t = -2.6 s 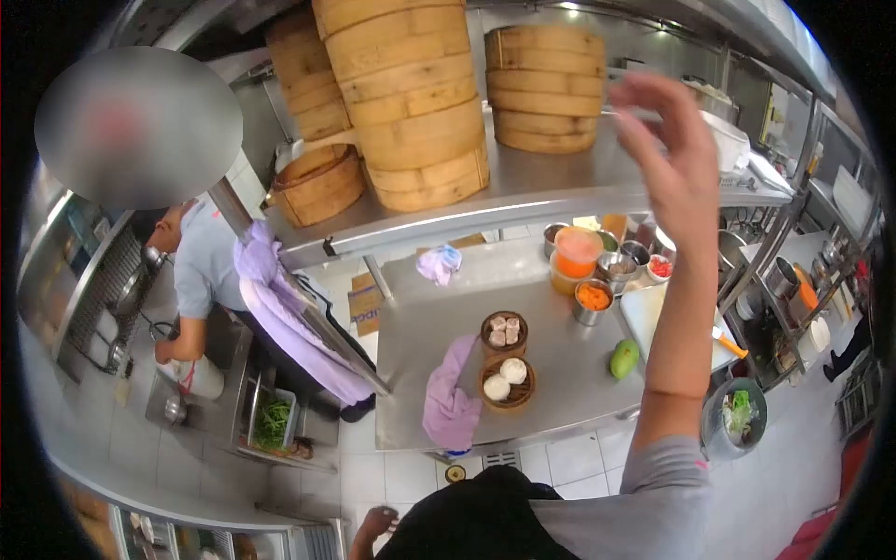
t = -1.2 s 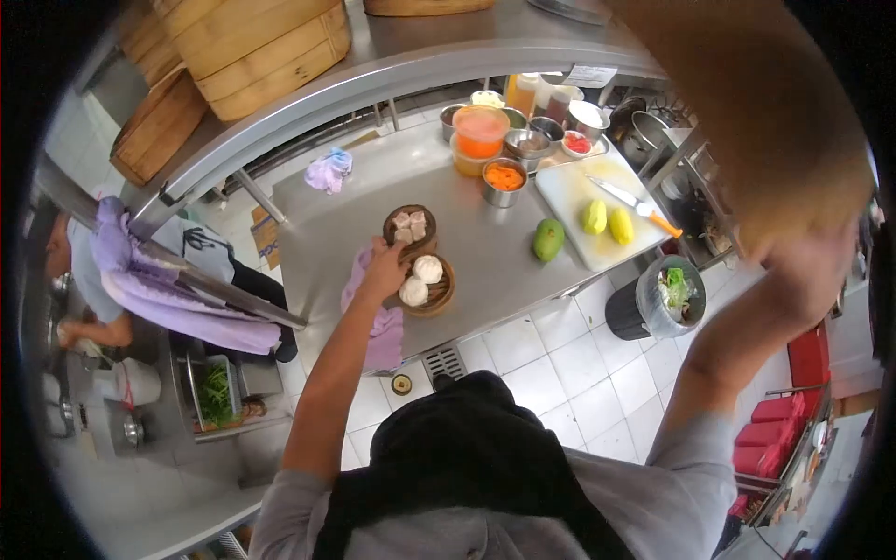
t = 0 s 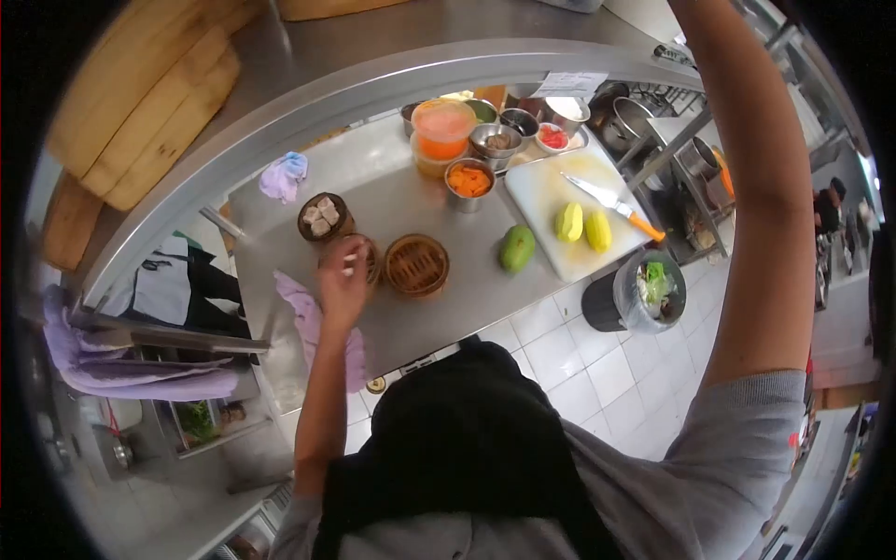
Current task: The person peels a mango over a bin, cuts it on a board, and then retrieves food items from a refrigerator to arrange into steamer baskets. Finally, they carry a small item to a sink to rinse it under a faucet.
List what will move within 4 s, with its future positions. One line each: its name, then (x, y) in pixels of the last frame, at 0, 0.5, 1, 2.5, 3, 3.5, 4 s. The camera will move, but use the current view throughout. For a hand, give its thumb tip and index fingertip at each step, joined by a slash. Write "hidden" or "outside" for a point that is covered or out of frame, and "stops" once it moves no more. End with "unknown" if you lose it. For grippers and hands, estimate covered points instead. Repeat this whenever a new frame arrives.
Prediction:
handful of carrot slices: hidden hidden (469, 159) (414, 265) stops

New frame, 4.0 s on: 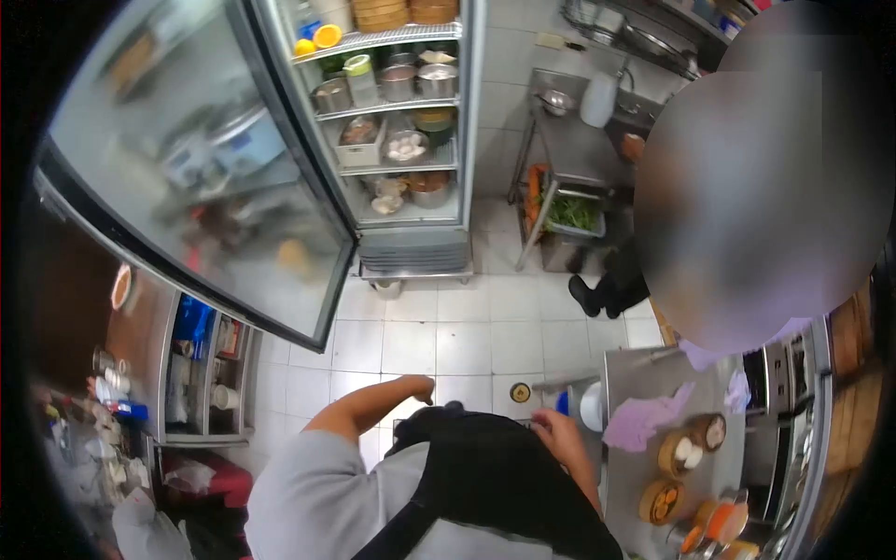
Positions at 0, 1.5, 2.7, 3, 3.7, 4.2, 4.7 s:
greenish dumpling: hidden hidden (516, 353) (576, 500) (664, 519) (668, 512) (669, 508)
white dumpling: hidden hidden (465, 198) (577, 395) (680, 487) (667, 499) (667, 499)
white dumpling: hidden hidden (451, 202) (568, 397) (680, 478) hidden hidden
left hand: (434, 404)/(426, 395) (387, 135)/(393, 140) (463, 188)/(475, 193) (575, 396)/(585, 394) (682, 483)/(686, 492) (672, 492)/(671, 505) (666, 497)/(677, 502)
right hand: (536, 428)/(539, 416) (406, 131)/(405, 129) (525, 355)/(522, 349) (582, 502)/(583, 499) (661, 520)/(665, 525) (663, 512)/(669, 517) (661, 511)/(668, 516)

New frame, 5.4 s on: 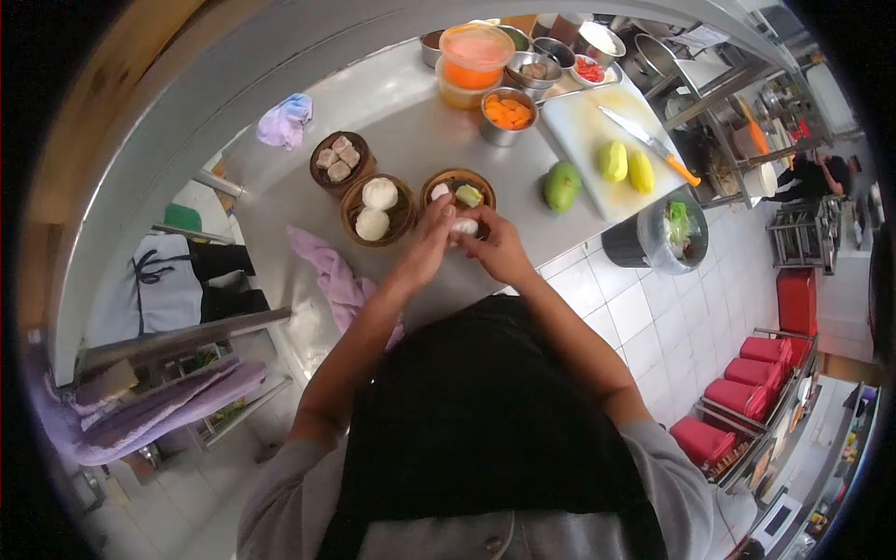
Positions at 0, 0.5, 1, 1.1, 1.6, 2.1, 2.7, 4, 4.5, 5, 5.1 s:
greenish dumpling: (469, 196) (469, 196) (469, 196) (469, 196) (471, 193) (347, 401) (219, 491) (89, 319) (91, 301) stops
left hand: (443, 209)/(446, 197) (404, 241)/(401, 230) (452, 192)/(465, 174) (458, 194)/(475, 176) (458, 209)/(465, 188) (364, 417)/(342, 403) (277, 558)/(273, 555) (252, 541)/(263, 544) (254, 545)/(264, 546) stops
right hand: (457, 237)/(462, 217) (471, 241)/(473, 220) (474, 230)/(478, 210) (490, 241)/(496, 220) (514, 271)/(517, 252) (362, 396)/(345, 378) (211, 491)/(213, 492) (84, 317)/(87, 323) (88, 301)/(90, 305) stops

